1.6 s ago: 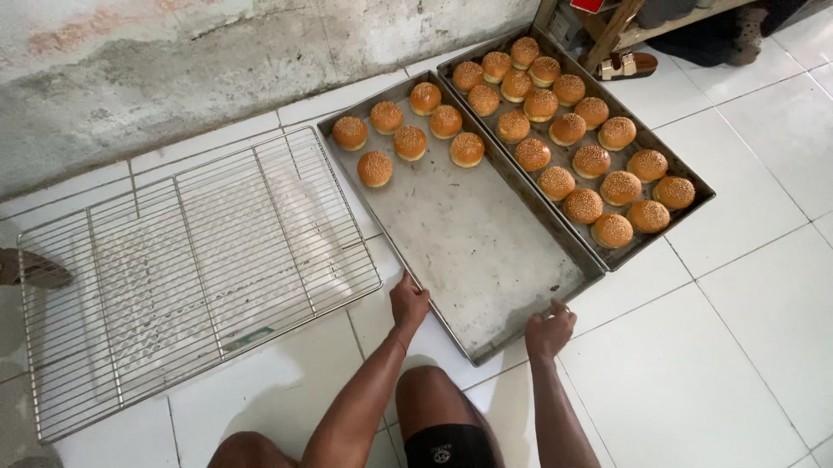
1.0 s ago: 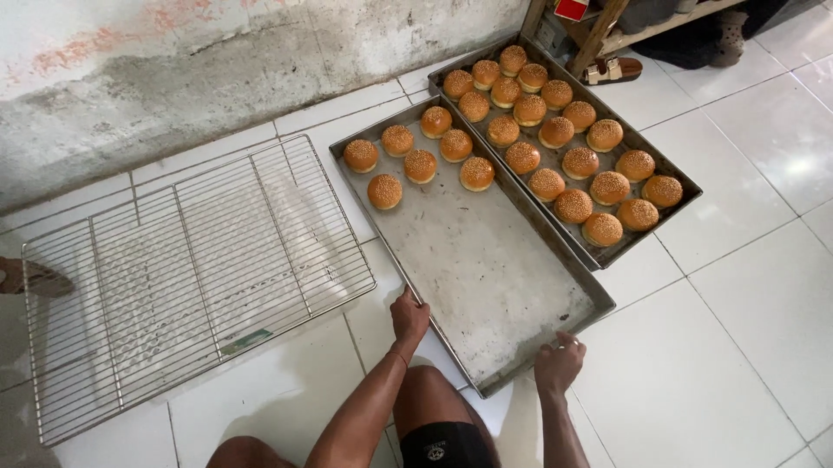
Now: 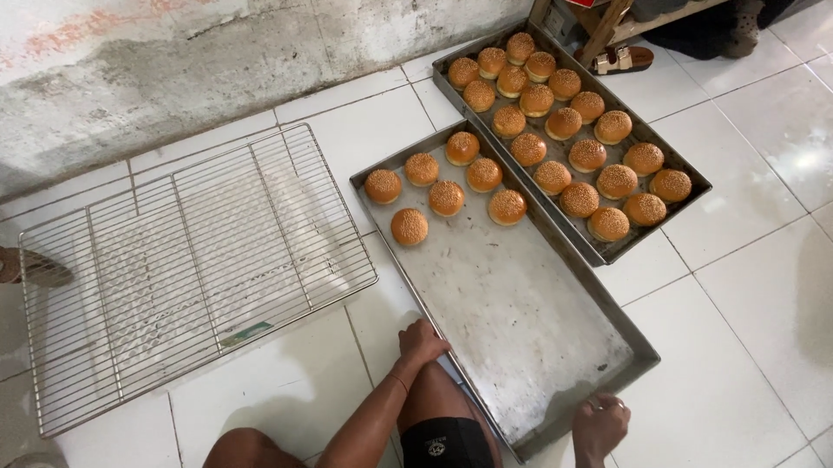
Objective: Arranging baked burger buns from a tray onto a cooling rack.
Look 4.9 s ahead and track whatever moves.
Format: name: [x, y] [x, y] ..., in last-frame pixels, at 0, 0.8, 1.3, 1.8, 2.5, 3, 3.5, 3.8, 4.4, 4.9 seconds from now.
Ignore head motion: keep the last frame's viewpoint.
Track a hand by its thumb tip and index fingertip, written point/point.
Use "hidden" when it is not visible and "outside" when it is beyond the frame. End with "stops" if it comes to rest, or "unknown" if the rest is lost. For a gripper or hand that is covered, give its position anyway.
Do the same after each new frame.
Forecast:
sesame burger bun: [409, 226] [409, 226] [409, 226] [391, 212] [399, 251] [319, 241] [266, 134] [274, 130] [288, 131] [287, 137]
left hand: [449, 348]/[434, 339] [420, 294]/[403, 274] [412, 269]/[392, 227] [413, 260]/[393, 228] [435, 296]/[405, 262] [385, 279]/[346, 247] [318, 165]/[283, 136] [316, 158]/[282, 134] [319, 159]/[284, 133] [319, 167]/[276, 135]
right hand: [591, 405]/[598, 399] [528, 337]/[541, 329] [423, 267]/[439, 232] [413, 257]/[429, 225] [432, 298]/[448, 254] [382, 283]/[395, 231] [312, 167]/[327, 126] [310, 161]/[325, 123] [311, 159]/[326, 120] [317, 169]/[335, 122]

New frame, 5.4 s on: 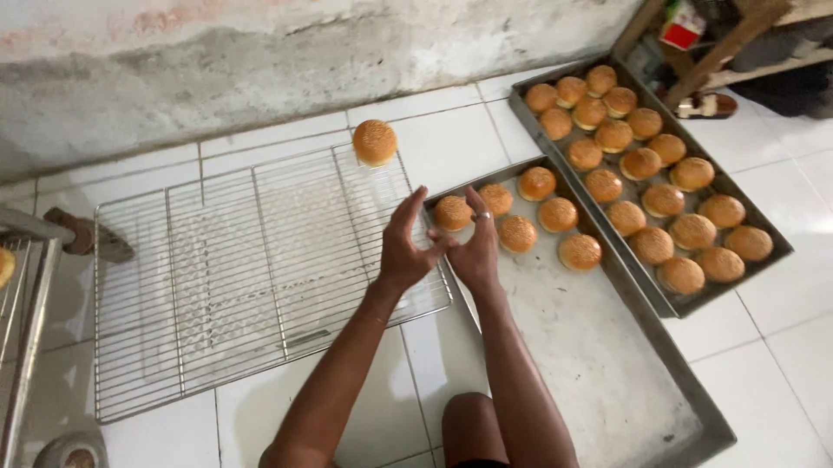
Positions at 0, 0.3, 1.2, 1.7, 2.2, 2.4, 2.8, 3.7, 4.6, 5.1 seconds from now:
sesame burger bun: [517, 233] [517, 233] [517, 233] [512, 239] [514, 243] [514, 242] [500, 237] [411, 232] [388, 190] [397, 191]
left hand: [456, 243]/[422, 189] [491, 277]/[461, 222] [522, 278]/[493, 242] [518, 262]/[486, 239] [516, 269]/[495, 246] [517, 271]/[496, 246] [509, 269]/[480, 238] [427, 258]/[390, 233] [406, 218]/[370, 195] [408, 226]/[361, 201]
right hand: [433, 232]/[472, 189] [463, 267]/[512, 230] [505, 276]/[543, 252] [504, 259]/[538, 241] [503, 261]/[535, 241] [506, 265]/[535, 245] [486, 268]/[525, 238] [401, 263]/[435, 223] [385, 221]/[414, 187] [382, 229]/[422, 189]

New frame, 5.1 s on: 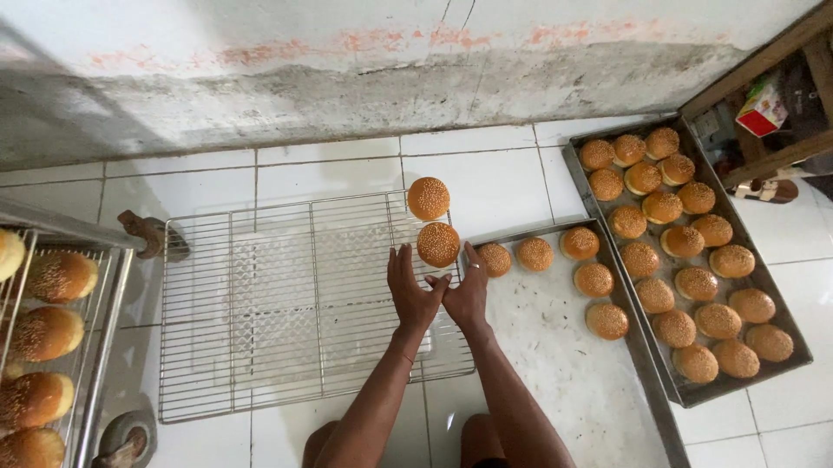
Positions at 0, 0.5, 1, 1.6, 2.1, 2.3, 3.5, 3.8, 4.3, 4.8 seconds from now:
sesame burger bun: [607, 321] [607, 321] [607, 321] [607, 321] [607, 321] [607, 321] [617, 319] [592, 323] [534, 354] [475, 362]
left hand: [450, 276]/[408, 245] [479, 339]/[437, 299] [522, 404]/[486, 352] [583, 457]/[555, 398] [605, 402]/[579, 350] [607, 380]/[579, 331] [611, 344]/[597, 306] [586, 353]/[569, 308] [531, 382]/[509, 332] [478, 382]/[451, 340]
right hand: [425, 277]/[470, 243] [451, 335]/[503, 303] [497, 400]/[553, 370] [559, 446]/[616, 428] [584, 388]/[630, 382] [585, 366]/[626, 362] [596, 334]/[634, 329] [566, 343]/[609, 332] [507, 370]/[554, 351] [457, 380]/[498, 353]

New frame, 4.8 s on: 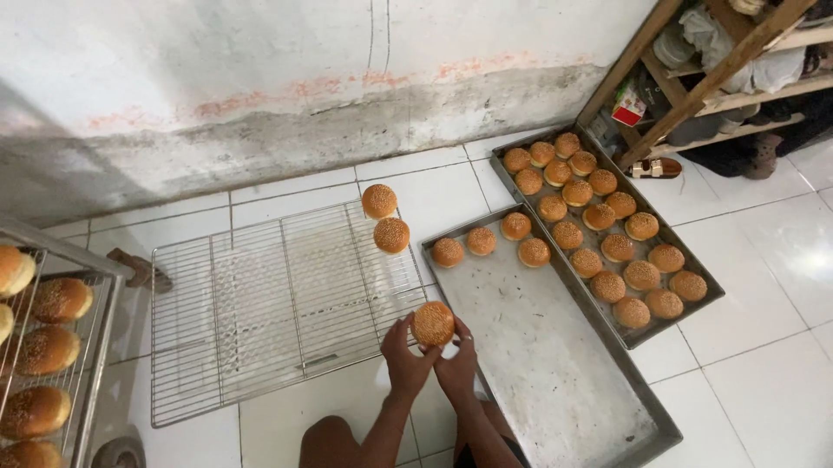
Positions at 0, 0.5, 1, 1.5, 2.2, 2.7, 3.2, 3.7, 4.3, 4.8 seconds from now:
sesame burger bun: [432, 324] [406, 279] [400, 275] [400, 277] [399, 270] stops
left hand: [441, 347]/[411, 314] [416, 297]/[389, 274] [413, 295]/[384, 275] [414, 300]/[380, 276] [459, 337]/[421, 302] [501, 363]/[462, 324] [501, 376]/[464, 336] [508, 352]/[477, 317] [513, 316]/[496, 288] [519, 275]/[505, 245]
right hand: [421, 346]/[453, 316] [400, 297]/[425, 270] [393, 295]/[419, 268] [393, 300]/[426, 270] [438, 333]/[476, 302] [480, 360]/[522, 329] [484, 372]/[524, 342] [488, 347]/[526, 325] [502, 311]/[531, 303] [509, 273]/[545, 269]

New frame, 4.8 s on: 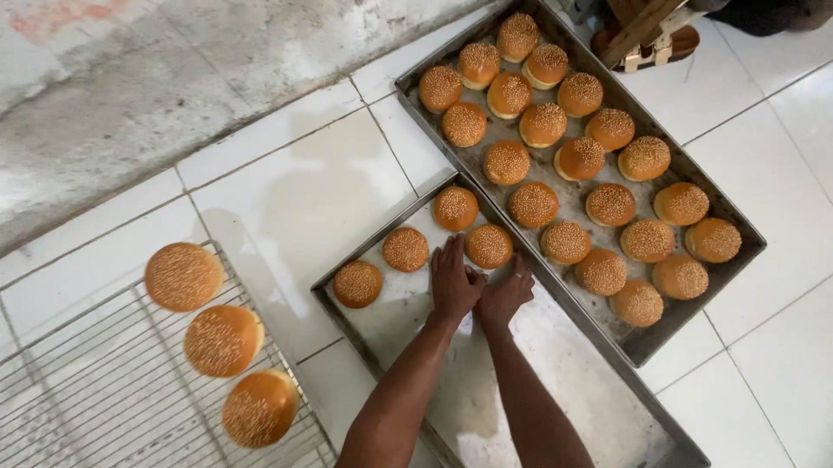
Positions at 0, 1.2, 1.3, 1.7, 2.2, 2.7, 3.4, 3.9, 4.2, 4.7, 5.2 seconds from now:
sesame burger bun: [488, 246] [465, 356] [452, 369] [379, 421] [315, 442] [318, 430] [295, 442] stops
left hand: [483, 275]/[458, 235] [476, 382]/[434, 351] [468, 399]/[420, 366] [407, 446]/[340, 419] [351, 449]/[290, 432] [352, 437]/[292, 420] outside outside outside outside/[386, 426] [402, 325]/[354, 306]
right hand: [469, 271]/[518, 255] [453, 372]/[490, 347] [485, 378]/[475, 355] [386, 427]/[408, 385] [314, 460]/[347, 412] [315, 452]/[344, 408] outside/[374, 440] outside outside outside/[456, 429] [379, 332]/[410, 287]

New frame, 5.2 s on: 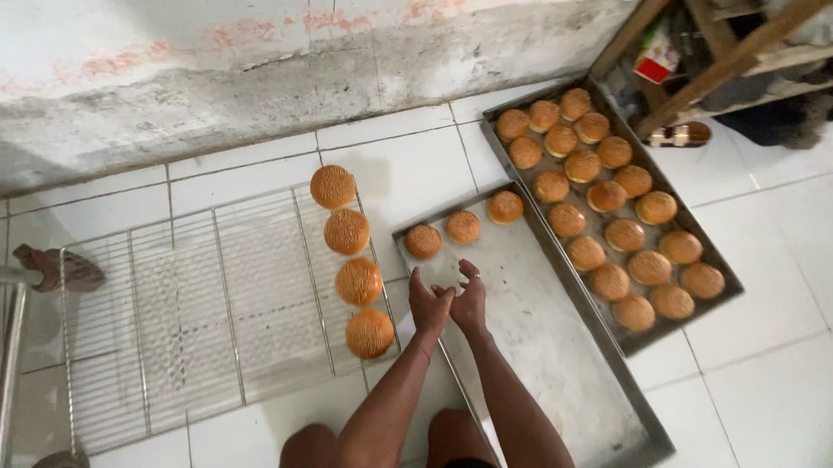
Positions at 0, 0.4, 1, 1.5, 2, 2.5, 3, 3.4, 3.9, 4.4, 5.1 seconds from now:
sesame burger bun: [422, 241] [420, 241] [423, 243] [437, 278] [395, 359] [355, 394] [306, 351] [286, 252] [291, 204] [293, 199] [272, 204]
left hand: [451, 288]/[415, 267] [442, 249]/[412, 235] [434, 257]/[411, 241] [455, 309]/[414, 274] [422, 378]/[365, 343] [387, 405]/[325, 372] [339, 360]/[281, 339] [312, 266]/[260, 241] [312, 220]/[273, 194] [314, 221]/[273, 192] [318, 271]/[261, 240]
right hand: [433, 288]/[463, 261] [431, 258]/[443, 237] [426, 261]/[440, 238] [435, 306]/[464, 269] [390, 377]/[432, 336] [351, 411]/[394, 356] [305, 374]/[341, 322] [288, 274]/[319, 235] [297, 224]/[318, 197] [298, 224]/[322, 195] [281, 279]/[314, 231]

